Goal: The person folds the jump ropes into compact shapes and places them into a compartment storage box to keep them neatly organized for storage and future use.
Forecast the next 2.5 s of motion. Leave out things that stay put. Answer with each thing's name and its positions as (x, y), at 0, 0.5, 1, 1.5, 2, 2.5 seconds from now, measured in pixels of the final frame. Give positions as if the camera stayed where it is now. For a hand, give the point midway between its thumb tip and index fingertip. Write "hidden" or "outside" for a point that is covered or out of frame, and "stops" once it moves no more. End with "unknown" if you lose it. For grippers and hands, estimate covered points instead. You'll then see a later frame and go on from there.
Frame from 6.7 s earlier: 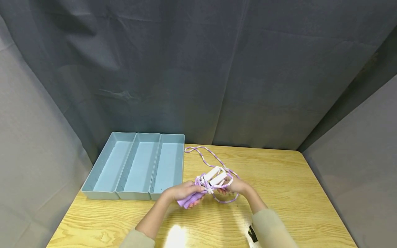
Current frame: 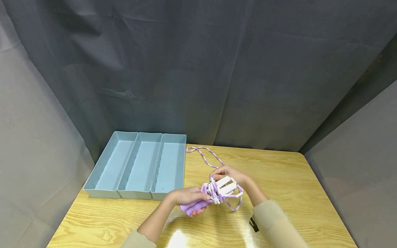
purple and white jump rope: (213, 192) (208, 187) (204, 179) (202, 175) (201, 173) hidden
left hand: (212, 202) (211, 195) (207, 190) (206, 185) (207, 184) unknown

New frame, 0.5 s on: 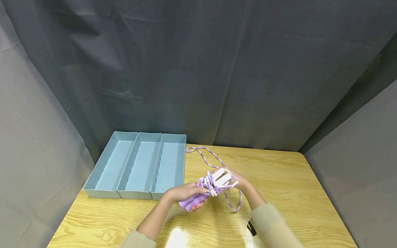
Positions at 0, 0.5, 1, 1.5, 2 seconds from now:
purple and white jump rope: (208, 187) (204, 179) (202, 175) (201, 173) hidden
left hand: (211, 195) (207, 190) (206, 185) (207, 184) unknown

